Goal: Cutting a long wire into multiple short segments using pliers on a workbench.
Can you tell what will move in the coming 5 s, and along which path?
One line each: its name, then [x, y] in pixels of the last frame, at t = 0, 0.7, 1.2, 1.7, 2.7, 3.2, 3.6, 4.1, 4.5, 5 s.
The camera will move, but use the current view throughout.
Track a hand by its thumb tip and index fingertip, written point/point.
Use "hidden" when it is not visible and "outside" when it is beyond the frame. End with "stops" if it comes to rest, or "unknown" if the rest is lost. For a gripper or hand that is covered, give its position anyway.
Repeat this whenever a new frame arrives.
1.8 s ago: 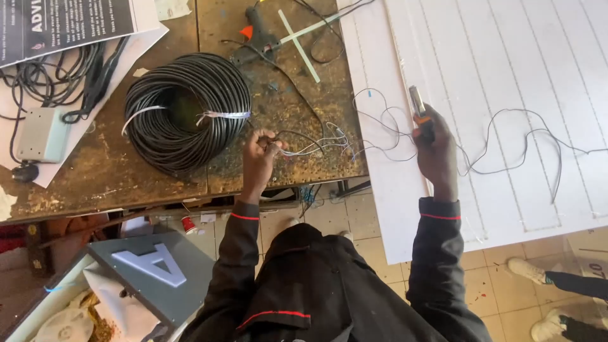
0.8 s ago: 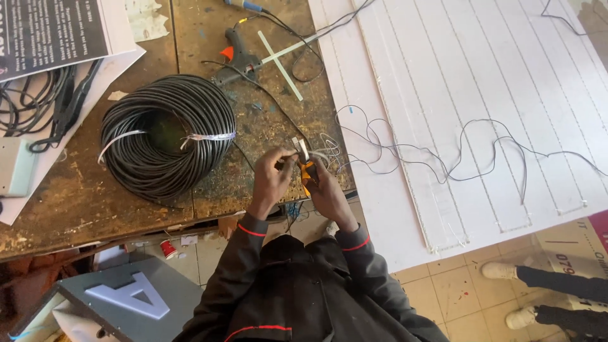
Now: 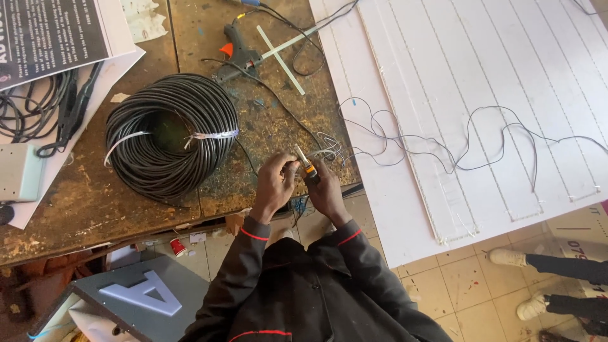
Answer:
orange and black pliers: [308, 166] [316, 162] [313, 165] [312, 183] [345, 162] [320, 151] [317, 150] [318, 150] [303, 142] [368, 167]
black cable sheath piece: [273, 93] [273, 94] [274, 96] [275, 96] [200, 124] [277, 169] [270, 146] [116, 61] stops
left hand: [296, 160]/[296, 159] [305, 151]/[305, 149] [288, 161]/[293, 160] [299, 159]/[314, 140] [175, 128]/[173, 120] [272, 173]/[280, 164] [263, 164]/[268, 165] [192, 136]/[176, 121] [254, 192]/[258, 182] [304, 180]/[307, 172]
right hand: [299, 173]/[306, 163] [304, 175]/[309, 173] [303, 176]/[309, 179] [307, 193]/[308, 192] [341, 164]/[331, 158] [314, 158]/[309, 158] [312, 154]/[308, 160] [313, 157]/[311, 154] [293, 155]/[295, 154] [356, 174]/[357, 175]

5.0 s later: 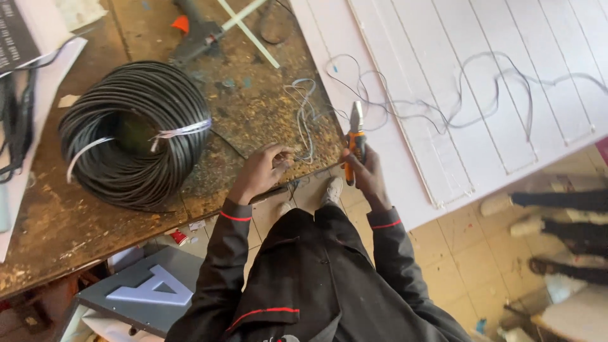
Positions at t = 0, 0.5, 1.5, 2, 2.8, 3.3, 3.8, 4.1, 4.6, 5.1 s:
orange and black pliers: [356, 139] [374, 156] [466, 153] [502, 108] [585, 81] outside [568, 66] [564, 70] [603, 45] [540, 84]
long thin dark wire pair: [445, 123] [448, 125] [469, 125] [452, 136] [500, 110] [521, 94] [448, 72] [441, 98] [445, 95] [397, 125]
left hand: [290, 163]/[292, 152] [318, 165]/[320, 166] [404, 177]/[405, 173] [308, 161]/[309, 153] [411, 141]/[409, 145] [317, 144]/[319, 132] [550, 94]/[550, 68] [514, 102]/[522, 100] [399, 119]/[404, 113] [505, 95]/[482, 102]
right hand: [344, 148]/[345, 148] [363, 169]/[361, 169] [471, 159]/[446, 148] [502, 115]/[480, 103] [584, 82]/[568, 73] outside/[595, 67] [564, 73]/[550, 63] [560, 79]/[541, 70] outside/[588, 42] [549, 82]/[521, 93]

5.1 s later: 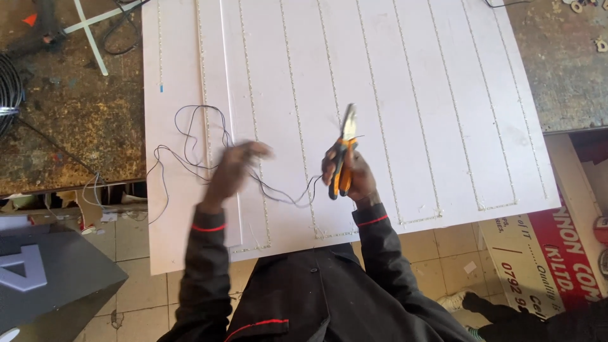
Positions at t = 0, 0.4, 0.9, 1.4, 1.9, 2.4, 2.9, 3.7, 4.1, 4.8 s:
orange and black pliers: [344, 149] [302, 188] [308, 196] [340, 170] [343, 138] [331, 143] [327, 156] [340, 156] [358, 140] [369, 139]
long thin dark wire pair: [217, 157] [205, 152] [204, 149] [200, 151] [212, 149] [207, 152] [209, 151] [233, 150] [252, 169] [290, 168]
left hand: [251, 146]/[271, 152] [301, 155]/[313, 159] [280, 138]/[287, 130] [255, 129]/[260, 119] [302, 159]/[307, 155] [297, 168]/[303, 165] [295, 168]/[301, 168] [344, 154]/[345, 160] [366, 140]/[362, 139] [377, 139]/[376, 141]
right hand: [349, 149]/[329, 153] [304, 199]/[298, 206] [309, 200]/[306, 212] [336, 176]/[320, 165] [317, 157]/[325, 133] [305, 158]/[315, 138] [315, 158]/[314, 148] [351, 167]/[348, 149] [450, 147]/[442, 141] [520, 89]/[518, 89]

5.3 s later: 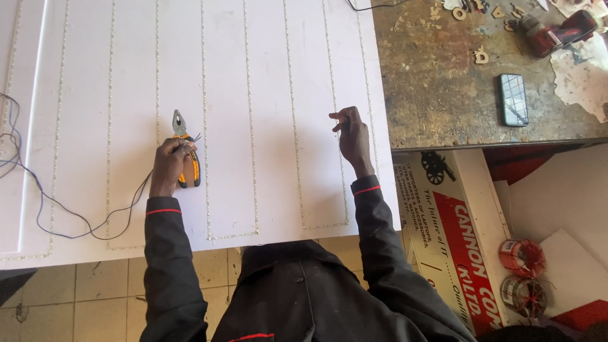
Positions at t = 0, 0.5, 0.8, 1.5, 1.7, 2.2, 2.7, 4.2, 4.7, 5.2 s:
long thin dark wire pair: [24, 169] [5, 156] [13, 160] [38, 178] [34, 173] [23, 163] [33, 173] [3, 160] stops
right hand: [343, 114]/[338, 116] [343, 129]/[337, 128] [347, 123]/[343, 121] [370, 116]/[367, 117] [369, 117]/[366, 117] [368, 119]/[365, 117] [364, 120]/[362, 115] [293, 122]/[290, 109] stops

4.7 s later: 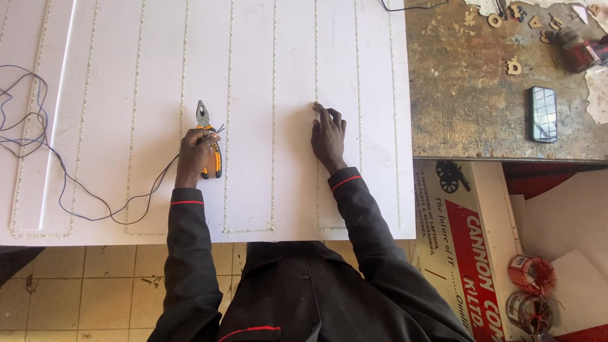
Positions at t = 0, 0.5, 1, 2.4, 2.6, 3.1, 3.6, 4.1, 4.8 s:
orange and black pliers: [206, 135] [206, 135] [206, 135] [206, 137] [206, 135] [208, 134] [209, 137] [202, 136] [30, 120]
long thin dark wire pair: [36, 139] [37, 140] [43, 141] [52, 148] [44, 143] [34, 139] [27, 139] [5, 133] [8, 130]
left hand: [217, 135]/[221, 137] [217, 135]/[220, 137] [216, 135]/[219, 136] [216, 136]/[220, 138] [217, 137]/[220, 138] [220, 136]/[221, 136] [220, 137]/[223, 138] [211, 136]/[213, 139] [44, 120]/[46, 118]
right hand: [315, 120]/[314, 108] [315, 120]/[312, 109] [314, 121]/[312, 112] [321, 127]/[314, 114] [389, 109]/[383, 100] [367, 108]/[361, 102] [317, 106]/[312, 106] [276, 108]/[271, 105] [183, 108]/[179, 108]

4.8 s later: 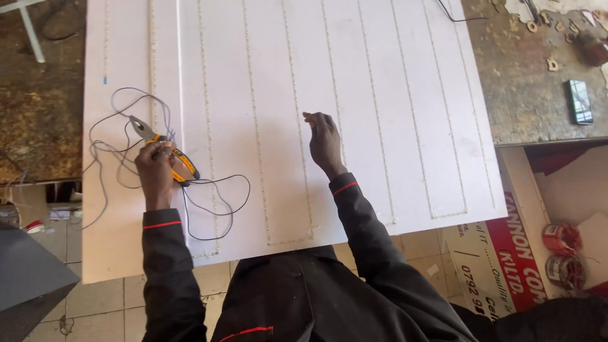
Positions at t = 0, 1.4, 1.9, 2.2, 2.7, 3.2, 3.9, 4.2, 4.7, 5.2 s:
orange and black pliers: [161, 145] [164, 140] [163, 143] [163, 143] [163, 143] [231, 141] [312, 147] [317, 164] [328, 158] [370, 157]
long thin dark wire pair: [143, 157] [133, 158] [143, 166] [140, 163] [141, 162] [148, 164] [151, 164] [155, 162] [158, 163] [163, 161]
left hand: [174, 144]/[173, 142] [173, 138]/[173, 135] [174, 141]/[172, 139] [175, 141]/[174, 139] [174, 139]/[173, 138] [246, 152]/[248, 149] [270, 159]/[272, 156] [279, 170]/[285, 173] [288, 169]/[294, 174] [303, 186]/[307, 184]
right hand: [309, 121]/[305, 121] [176, 117]/[148, 96] [222, 142]/[211, 128] [223, 154]/[216, 144] [223, 149]/[216, 144] [227, 179]/[233, 129] [289, 153]/[291, 142] [286, 171]/[294, 161] [295, 167]/[304, 157] [345, 156]/[349, 153]

